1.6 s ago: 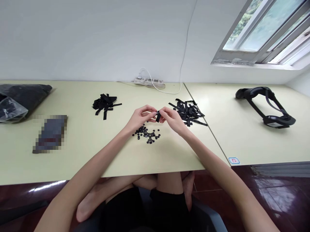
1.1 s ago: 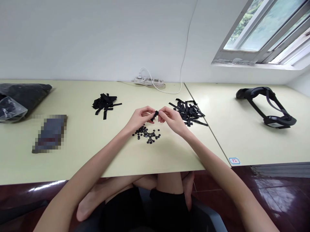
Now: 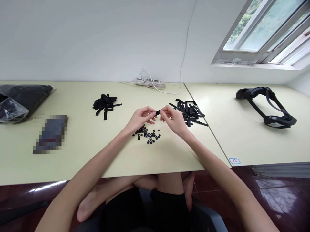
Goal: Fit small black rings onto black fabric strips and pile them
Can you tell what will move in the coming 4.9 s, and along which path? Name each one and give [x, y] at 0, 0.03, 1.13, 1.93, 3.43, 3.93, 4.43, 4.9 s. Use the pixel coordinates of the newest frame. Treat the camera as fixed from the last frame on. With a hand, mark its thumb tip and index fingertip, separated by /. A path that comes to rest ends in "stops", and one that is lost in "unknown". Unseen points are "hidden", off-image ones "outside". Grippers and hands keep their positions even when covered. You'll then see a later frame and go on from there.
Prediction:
black fabric strip: [158, 113] [158, 112] [103, 94] hidden hidden hidden hidden hidden
black fabric strip: hidden hidden hidden hidden [158, 117] [157, 115] [153, 112] [153, 112]
left hand: [159, 113]/[157, 115] [159, 113]/[157, 115] [105, 96]/[105, 96] [104, 92]/[108, 100] [159, 117]/[156, 117] [157, 115]/[156, 115] [152, 111]/[148, 114] [152, 111]/[149, 114]
right hand: [160, 111]/[162, 116] [160, 110]/[162, 116] [183, 101]/[180, 104] [181, 115]/[178, 114] [159, 117]/[157, 115] [160, 115]/[159, 114] [161, 131]/[160, 130] [158, 130]/[158, 132]

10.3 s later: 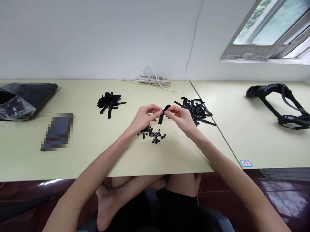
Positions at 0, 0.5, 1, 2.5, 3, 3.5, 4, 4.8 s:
left hand: [166, 112]/[164, 114] [166, 113]/[162, 115] [162, 110]/[158, 111] [166, 111]/[163, 113] [166, 112]/[164, 115] [167, 111]/[163, 114] [166, 112]/[162, 115] [166, 113]/[164, 112]
right hand: [163, 113]/[165, 114] [164, 113]/[165, 115] [159, 129]/[156, 131] [164, 112]/[167, 110] [162, 112]/[167, 117] [164, 112]/[168, 118] [163, 113]/[169, 118] [163, 110]/[165, 116]

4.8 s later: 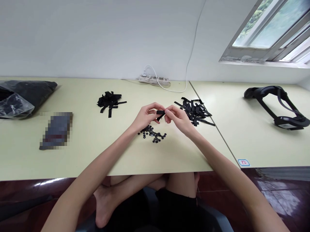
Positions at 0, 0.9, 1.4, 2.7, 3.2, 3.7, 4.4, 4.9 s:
black fabric strip: [161, 114] [167, 108] [137, 91] hidden hidden hidden hidden hidden
black fabric strip: hidden hidden hidden [167, 112] [157, 107] [145, 99] [149, 101] [155, 100]
small black ring: hidden hidden hidden hidden hidden [155, 132] [157, 120] [160, 115]
left hand: [167, 112]/[164, 112] [166, 111]/[162, 112] [137, 92]/[135, 96] [169, 118]/[166, 113] [159, 106]/[153, 109] [149, 102]/[145, 105] [148, 98]/[146, 102] [158, 105]/[155, 102]
right hand: [165, 110]/[165, 115] [170, 104]/[171, 111] [170, 109]/[167, 113] [167, 108]/[168, 110] [163, 115]/[163, 117] [157, 132]/[157, 134] [158, 120]/[158, 121] [160, 116]/[161, 115]

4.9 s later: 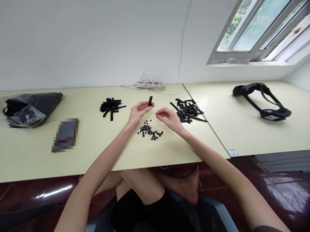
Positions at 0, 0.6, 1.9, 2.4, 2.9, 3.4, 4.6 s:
black fabric strip: [150, 102] [155, 107] [158, 107] [160, 108] [160, 108] [156, 107] [154, 109]
left hand: [153, 106]/[151, 104] [158, 107]/[157, 108] [161, 111]/[159, 111] [161, 111]/[159, 112] [161, 112]/[159, 112] [157, 109]/[155, 109] [156, 110]/[153, 111]
right hand: [156, 115]/[156, 115] [159, 111]/[160, 111] [160, 112]/[161, 110] [160, 111]/[162, 113] [162, 111]/[163, 113] [159, 116]/[158, 115] [156, 131]/[155, 134]

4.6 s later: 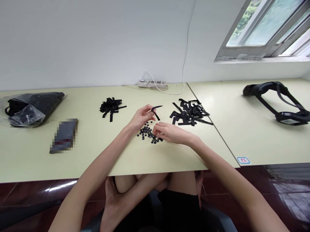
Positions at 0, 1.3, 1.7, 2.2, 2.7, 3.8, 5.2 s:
black fabric strip: [155, 111] [160, 111] stops
left hand: [156, 112]/[154, 113] [161, 114]/[158, 113] stops
right hand: [157, 135]/[155, 137] [163, 114]/[160, 113] [161, 114]/[162, 113] [163, 114]/[163, 112] [164, 113]/[163, 112] [164, 113]/[164, 114] [162, 113]/[161, 112]

